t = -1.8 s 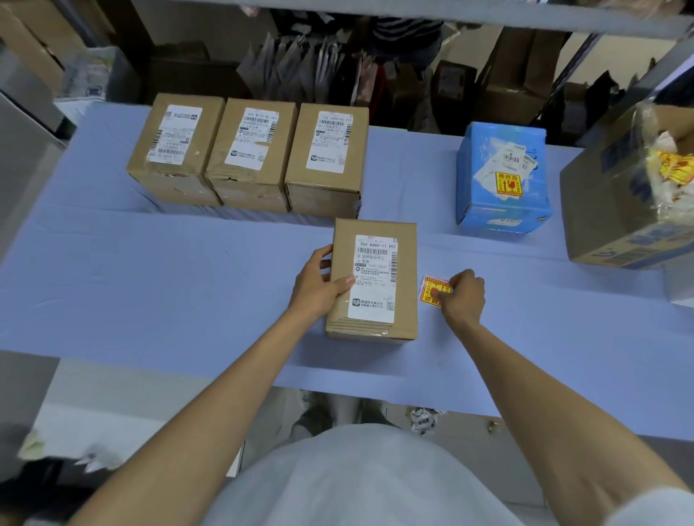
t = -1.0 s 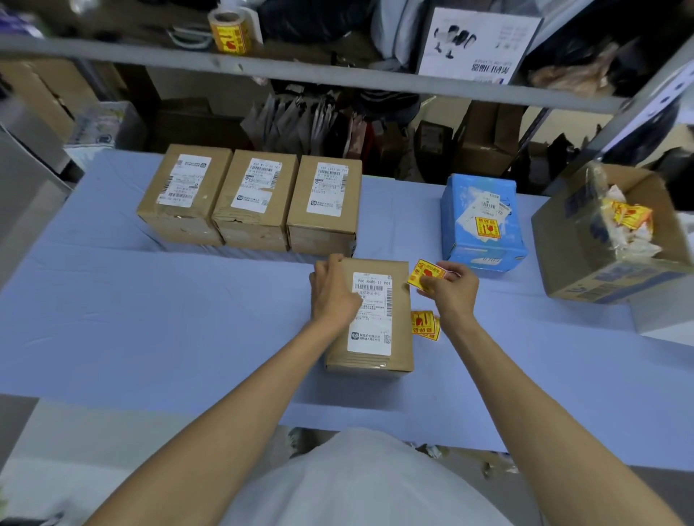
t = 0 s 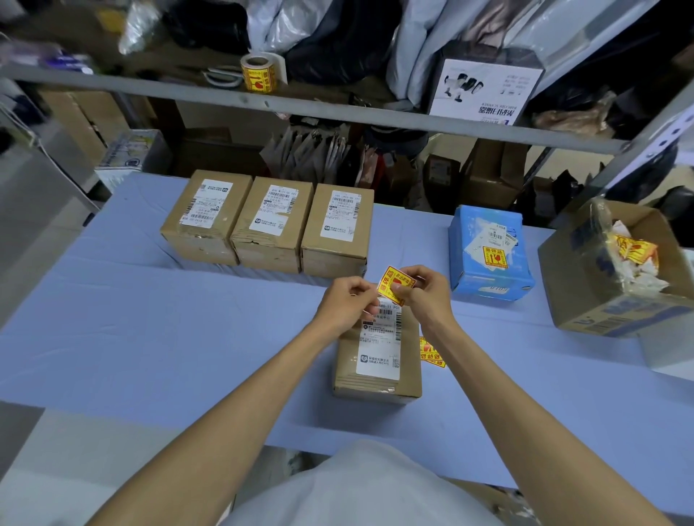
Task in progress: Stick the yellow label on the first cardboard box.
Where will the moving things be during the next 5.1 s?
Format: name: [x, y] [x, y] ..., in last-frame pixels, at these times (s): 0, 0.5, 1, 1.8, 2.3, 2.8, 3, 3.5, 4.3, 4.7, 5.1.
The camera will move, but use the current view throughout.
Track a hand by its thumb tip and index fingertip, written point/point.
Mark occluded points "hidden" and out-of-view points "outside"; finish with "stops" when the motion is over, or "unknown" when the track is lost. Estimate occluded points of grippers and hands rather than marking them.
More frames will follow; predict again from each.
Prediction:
yellow fragile label: [396, 284] [384, 290] [383, 284] [394, 284] [387, 284] [394, 290] [396, 287] [401, 279] [387, 310] [385, 330] [378, 350]
left hand: [374, 289]/[379, 290] [376, 285]/[379, 289] [370, 280]/[375, 285] [349, 281]/[359, 277] [356, 275]/[368, 280] [403, 285]/[390, 287] [409, 296]/[394, 292] [392, 278]/[389, 280] [379, 302]/[376, 301] [373, 323]/[370, 318] [366, 348]/[364, 340]
right hand: [395, 284]/[397, 276] [387, 285]/[380, 285] [392, 275]/[387, 280] [412, 282]/[406, 286] [405, 280]/[398, 285] [405, 281]/[404, 291] [407, 287]/[407, 295] [416, 275]/[415, 280] [397, 307]/[402, 306] [396, 329]/[401, 326] [389, 353]/[397, 348]

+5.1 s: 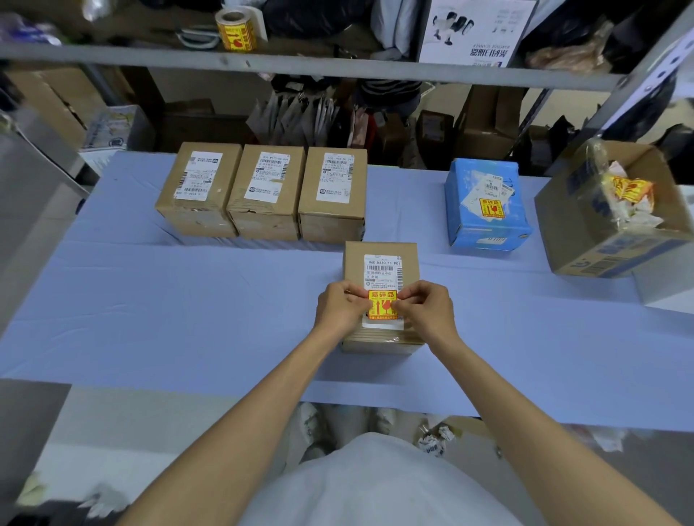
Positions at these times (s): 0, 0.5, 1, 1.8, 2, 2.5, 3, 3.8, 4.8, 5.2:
white label backing paper: hidden hidden hidden hidden [378, 252] [405, 235] [428, 240] hidden hidden hidden
left hand: [370, 303]/[368, 296] [374, 310]/[364, 295] [370, 313]/[360, 284] [372, 283]/[381, 261] [391, 261]/[376, 247] [400, 229]/[403, 227] [424, 235]/[426, 233] [486, 217]/[479, 216] [607, 186]/[608, 190] [632, 171]/[630, 167]
right hand: [392, 305]/[400, 300] [394, 308]/[399, 303] [391, 323]/[383, 307] [375, 285]/[371, 263] [386, 262]/[383, 250] [411, 237]/[409, 235] [426, 240]/[433, 238] [484, 218]/[483, 217] [638, 201]/[641, 202] [664, 191]/[684, 181]

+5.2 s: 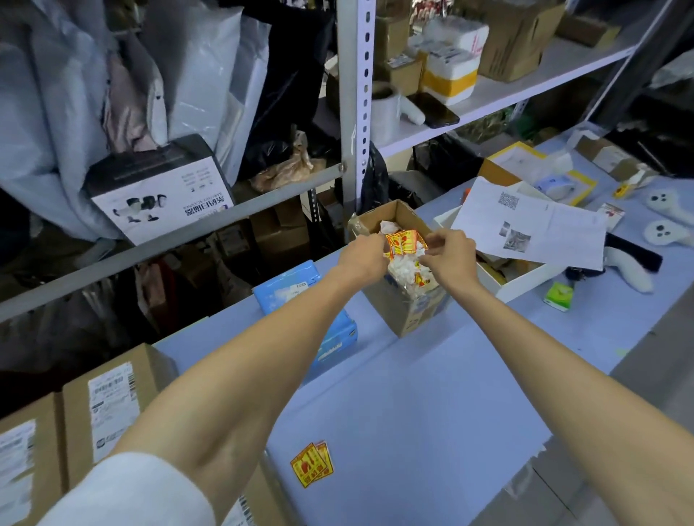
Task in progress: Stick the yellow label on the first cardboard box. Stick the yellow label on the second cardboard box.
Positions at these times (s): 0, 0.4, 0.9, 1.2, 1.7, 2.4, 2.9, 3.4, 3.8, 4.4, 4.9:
brown cardboard box with shipping label: [258, 505] [258, 505] [258, 505] [258, 505] [247, 524] [242, 471] [246, 380] [235, 350] stops
brown cardboard box with shipping label: [117, 403] [117, 403] [117, 403] [117, 403] [117, 403] [117, 403] [117, 403] [117, 403] [117, 403] [138, 398] [140, 399]
yellow fragile label: outside outside outside outside outside [238, 508] [243, 393] [233, 361] [235, 362] [221, 364] [230, 362]
left hand: [385, 256]/[383, 248] [338, 278]/[331, 270] [183, 436]/[178, 429] [189, 525]/[136, 502] outside outside/[167, 473] [222, 405]/[189, 379] [211, 367]/[195, 348] [213, 367]/[188, 349] [133, 405]/[117, 396] [124, 428]/[77, 416]
right hand: [418, 258]/[425, 241] [355, 292]/[363, 274] [210, 425]/[212, 384] [218, 476]/[218, 428] [245, 520]/[252, 473] [249, 486]/[256, 438] [246, 377]/[252, 346] [234, 346]/[243, 318] [236, 347]/[245, 323] [220, 364]/[216, 345] [138, 414]/[160, 348]

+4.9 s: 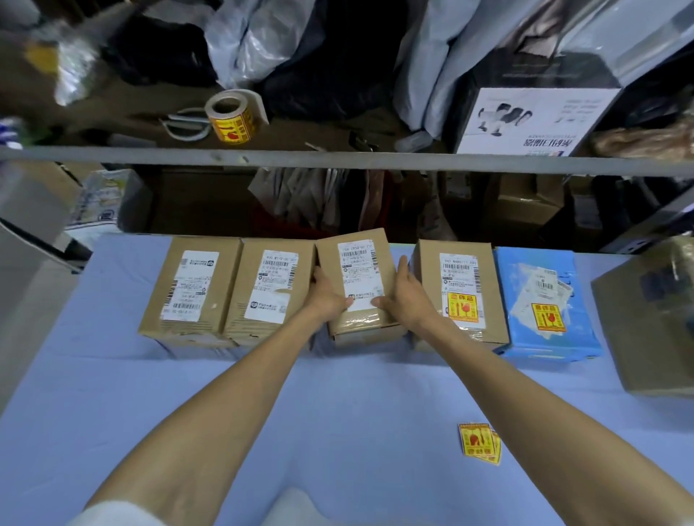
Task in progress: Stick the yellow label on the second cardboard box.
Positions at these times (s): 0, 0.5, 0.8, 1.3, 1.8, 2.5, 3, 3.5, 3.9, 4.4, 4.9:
brown cardboard box with shipping label: [360, 284] [363, 296] [364, 354] [396, 429] [404, 439] [406, 442] [405, 450] [409, 466] stops
yellow fragile label: hidden hidden hidden hidden hidden [479, 442] [471, 440] [452, 392] [439, 405] [436, 415] [425, 423]
left hand: [354, 303]/[320, 269] [346, 328]/[321, 275] [345, 396]/[323, 330] [371, 467]/[351, 400] [379, 473]/[355, 396] [386, 456]/[359, 390] [387, 456]/[357, 389] [446, 409]/[437, 400] [420, 405]/[418, 399] [412, 416]/[415, 428] [413, 421]/[416, 432]
right hand: [373, 300]/[407, 255] [373, 319]/[394, 287] [376, 386]/[398, 350] [411, 472]/[440, 408] [422, 477]/[446, 406] [477, 459]/[491, 436] [477, 435]/[481, 429] [453, 409]/[459, 401] [436, 406]/[433, 397] [432, 408]/[427, 400] [422, 419]/[426, 400]

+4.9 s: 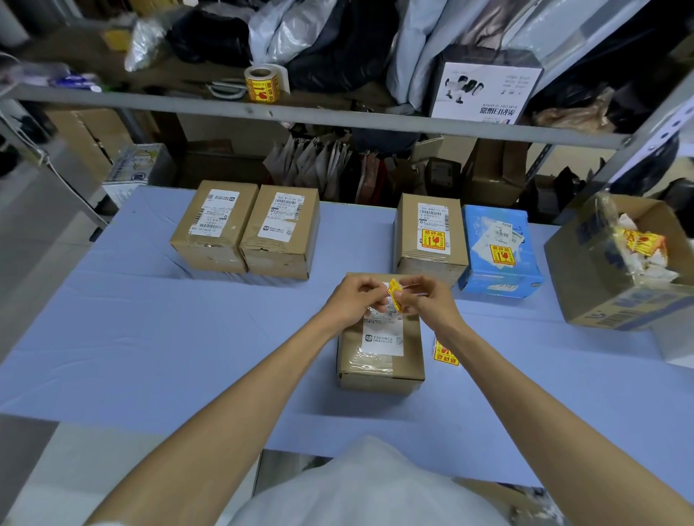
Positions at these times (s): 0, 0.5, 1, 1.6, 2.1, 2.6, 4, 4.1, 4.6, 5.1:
yellow fragile label: [396, 294] [392, 303] [389, 295] [391, 288] [400, 276] [399, 279] [411, 281] [411, 278] [398, 288] [391, 320]
left hand: [386, 288]/[388, 293] [386, 290]/[389, 295] [392, 273]/[385, 287] [390, 271]/[385, 281] [368, 277]/[378, 278] [372, 281]/[379, 276] [404, 279]/[404, 281] [401, 277]/[400, 279] [388, 288]/[385, 291] [377, 317]/[375, 320]
right hand: [394, 294]/[398, 284] [394, 289]/[387, 295] [394, 279]/[384, 282] [404, 277]/[394, 280] [423, 274]/[415, 278] [420, 279]/[413, 282] [431, 279]/[418, 280] [423, 283]/[416, 284] [407, 288]/[407, 288] [396, 318]/[422, 300]

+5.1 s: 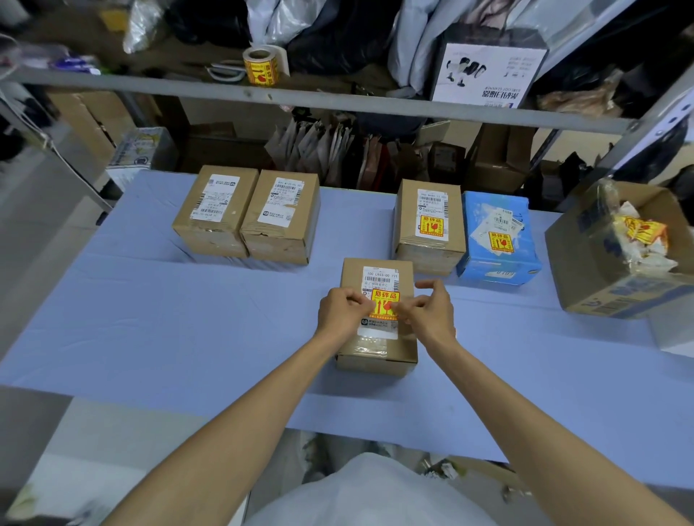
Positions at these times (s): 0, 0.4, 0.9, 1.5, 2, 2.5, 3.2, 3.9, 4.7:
yellow fragile label: [385, 305] [380, 318] stops
left hand: [372, 302]/[370, 304] [367, 313]/[363, 316] [363, 320]/[359, 326] [376, 322]/[358, 306] [376, 314]/[369, 306] [364, 317]/[365, 295] [391, 248]/[391, 247] [420, 236]/[418, 232] [467, 223]/[466, 218]
right hand: [391, 303]/[416, 285] [383, 318]/[408, 300] [383, 322]/[403, 305] [382, 316]/[411, 305] [387, 313]/[396, 304] [397, 327]/[392, 309] [389, 252]/[388, 250] [418, 234]/[415, 228] [467, 222]/[472, 217]

